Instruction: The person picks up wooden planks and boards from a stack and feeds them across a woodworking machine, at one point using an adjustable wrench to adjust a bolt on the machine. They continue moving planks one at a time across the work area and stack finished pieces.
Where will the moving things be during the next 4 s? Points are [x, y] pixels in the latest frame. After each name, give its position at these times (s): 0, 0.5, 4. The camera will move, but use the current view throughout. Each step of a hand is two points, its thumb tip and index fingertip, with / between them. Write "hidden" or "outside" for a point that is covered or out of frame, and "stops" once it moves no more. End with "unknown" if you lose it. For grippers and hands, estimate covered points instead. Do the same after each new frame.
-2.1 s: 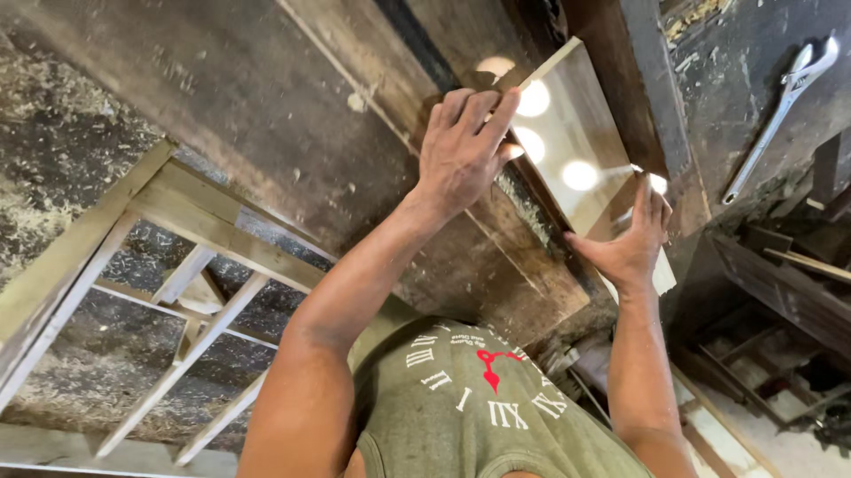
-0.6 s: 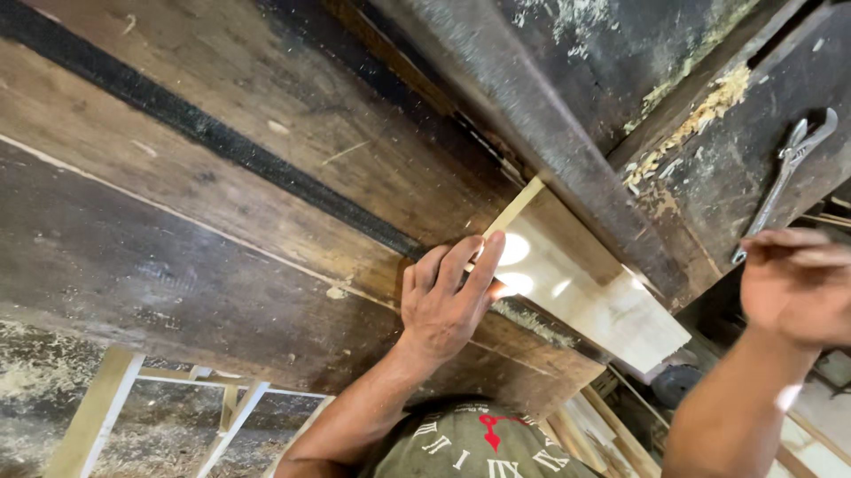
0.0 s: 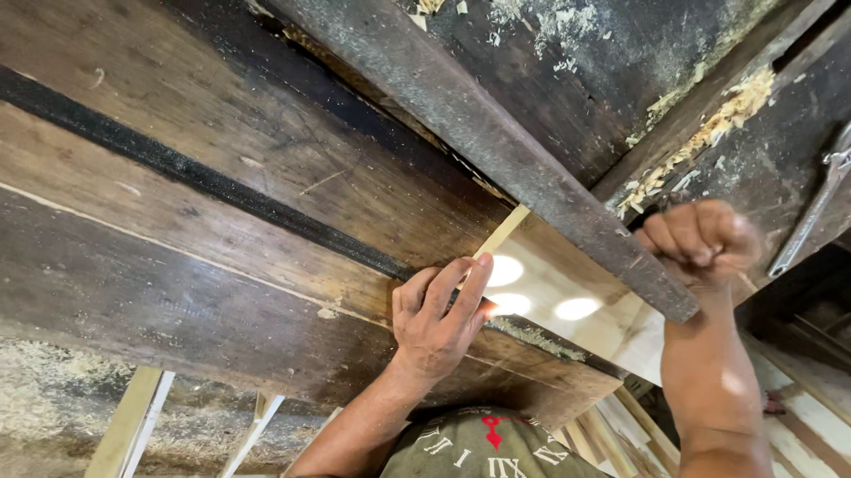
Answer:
pale wooden plank: [578, 292] [575, 294] [695, 448]
dark wooden saw fence: [499, 139] [500, 149] [630, 252]
left hand: [493, 295]/[486, 259] [492, 298]/[484, 257] [434, 247]/[344, 254]
right hand: [745, 218]/[730, 249] [739, 237]/[712, 259] [814, 154]/outside

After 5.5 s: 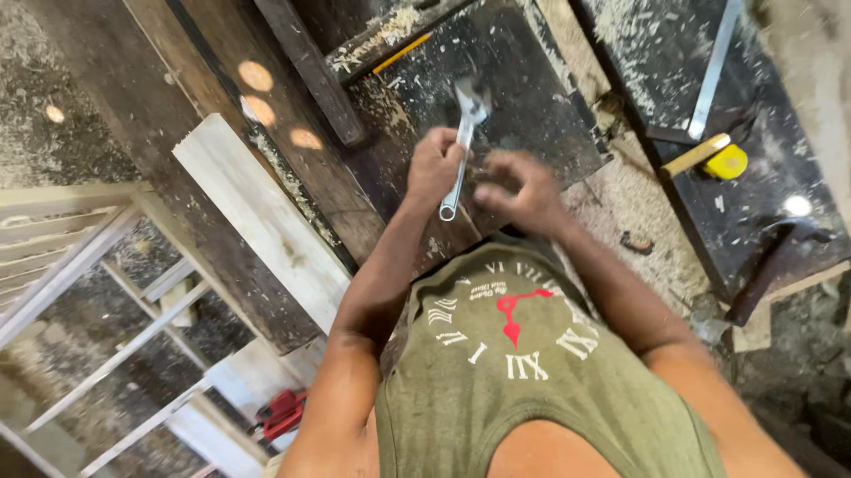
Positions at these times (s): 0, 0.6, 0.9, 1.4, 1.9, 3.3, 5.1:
silver adjustable wrench: [463, 143] [496, 37] [503, 36] [435, 15] outside outside outside
left hand: [462, 141]/[464, 137] [491, 43]/[490, 47] [489, 39]/[491, 45] [440, 28]/[433, 39] outside outside outside
right hand: [483, 193]/[491, 164] [487, 44]/[517, 7] [496, 52]/[511, 19] [473, 72]/[514, 35] [471, 71]/[518, 31] [479, 71]/[525, 30] [474, 74]/[520, 41]

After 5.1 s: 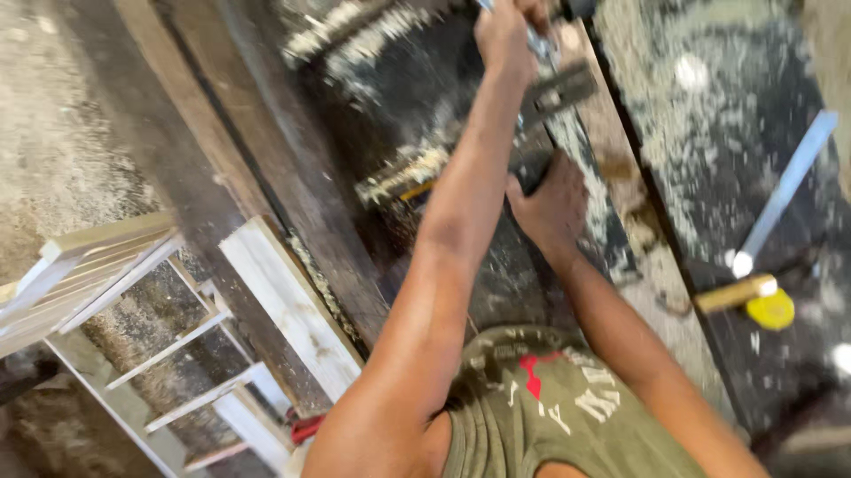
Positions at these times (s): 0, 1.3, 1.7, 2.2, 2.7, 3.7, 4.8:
silver adjustable wrench: [529, 33] [493, 184] [512, 176] [529, 168] [476, 171] [503, 379] hidden
left hand: outside [496, 193]/[505, 214] [517, 182]/[529, 202] [538, 169]/[551, 186] [483, 184]/[476, 201] [483, 379]/[495, 368] [358, 333]/[302, 331]
right hand: [509, 182]/[564, 150] [514, 163]/[557, 138] [512, 162]/[556, 134] [553, 199]/[561, 164] [548, 192]/[573, 172] [491, 385]/[488, 347] [516, 296]/[514, 270]

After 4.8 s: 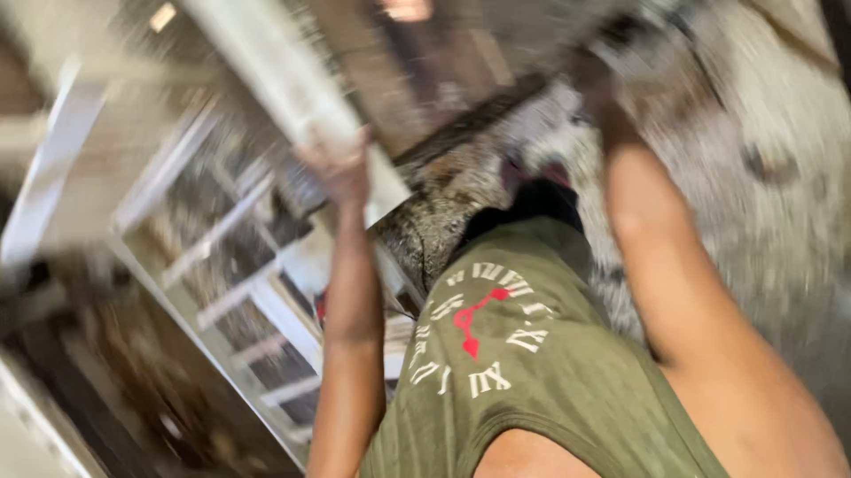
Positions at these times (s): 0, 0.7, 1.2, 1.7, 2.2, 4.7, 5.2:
pale wooden plank: [286, 80] [315, 120] [373, 106] [374, 103] [305, 130] [315, 108] [315, 108]
left hand: [365, 129]/[301, 121] [382, 154]/[334, 172] [434, 157]/[422, 152] [367, 160]/[311, 76] [353, 222]/[306, 206] unknown
right hand: [559, 43]/[558, 7] [600, 188]/[608, 203] [556, 87]/[519, 103] [546, 46]/[527, 60] [465, 150]/[459, 146] [677, 2]/[633, 40] outside/[640, 34]

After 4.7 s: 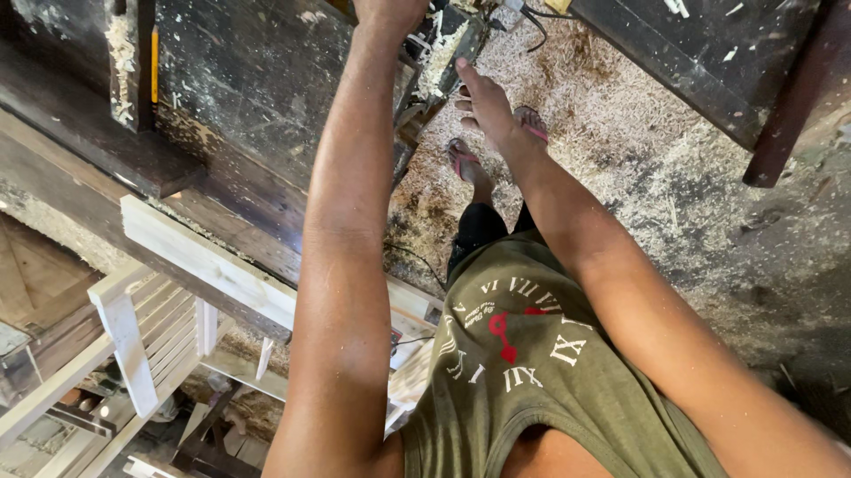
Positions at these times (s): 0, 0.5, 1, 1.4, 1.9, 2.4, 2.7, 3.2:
pale wooden plank: [246, 279] [246, 279] [246, 279] [215, 254] [218, 242] [272, 219] [242, 224] [225, 204]
right hand: [454, 47]/[456, 67] [450, 45]/[452, 69] [580, 147]/[591, 156] [550, 159]/[554, 143] [347, 265]/[339, 228] [384, 242]/[392, 201] [364, 288]/[348, 236] [335, 267]/[327, 229]

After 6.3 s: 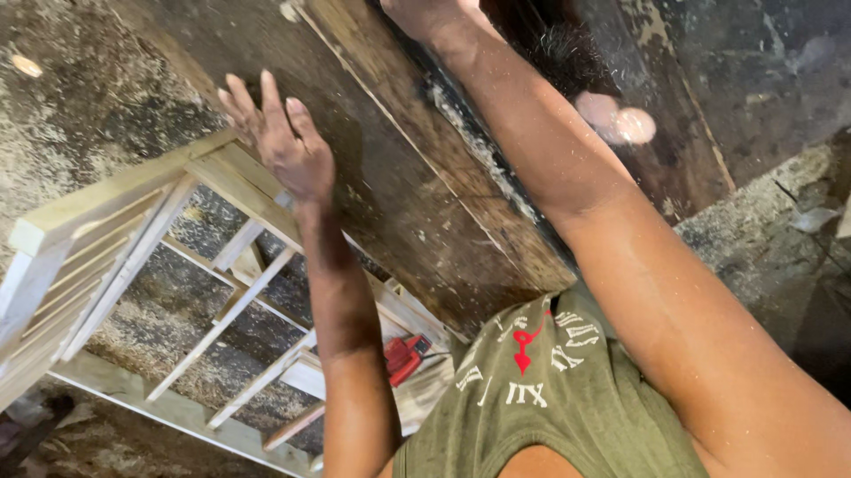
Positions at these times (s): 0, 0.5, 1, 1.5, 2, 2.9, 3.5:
pale wooden plank: hidden hidden [369, 12] [470, 247] [479, 264] [339, 308] [359, 316]
left hand: [288, 103]/[266, 75] [317, 144]/[289, 117] [310, 117]/[253, 115] [463, 292]/[434, 270] [462, 323]/[485, 298] [347, 317]/[355, 322] [396, 324]/[387, 335]

